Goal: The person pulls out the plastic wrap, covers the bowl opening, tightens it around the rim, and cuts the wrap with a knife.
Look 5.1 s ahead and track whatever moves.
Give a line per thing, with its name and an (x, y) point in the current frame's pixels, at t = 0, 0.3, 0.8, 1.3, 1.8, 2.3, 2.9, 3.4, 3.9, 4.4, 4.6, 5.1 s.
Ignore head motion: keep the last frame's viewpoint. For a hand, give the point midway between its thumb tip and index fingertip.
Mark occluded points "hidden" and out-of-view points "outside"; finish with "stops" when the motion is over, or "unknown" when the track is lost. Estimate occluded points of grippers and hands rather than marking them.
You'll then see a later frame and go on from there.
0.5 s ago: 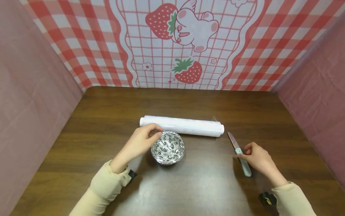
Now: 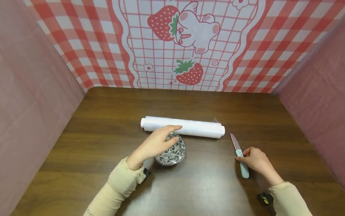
folding knife with mint-green handle: (240, 156) (242, 155) (236, 135) (201, 137) (198, 138) (194, 128) (194, 125) (193, 123) (190, 125) stops
left hand: (183, 131) (186, 134) (183, 128) (188, 129) (187, 134) (184, 122) (182, 121) (180, 120) (174, 122) (175, 123) (179, 123) (182, 124)
right hand: (243, 156) (245, 154) (236, 135) (206, 136) (203, 136) (201, 130) (201, 127) (200, 125) (198, 126) (197, 126) (196, 125) (194, 125)

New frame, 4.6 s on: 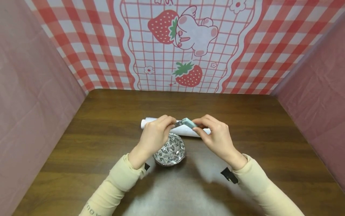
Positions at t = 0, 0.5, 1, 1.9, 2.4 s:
folding knife with mint-green handle: (189, 123) (188, 125) (187, 126) (194, 133) (195, 158)
left hand: (178, 124) (181, 124) (185, 127) (186, 129) (181, 131)
right hand: (195, 125) (193, 125) (191, 125) (197, 131) (199, 154)

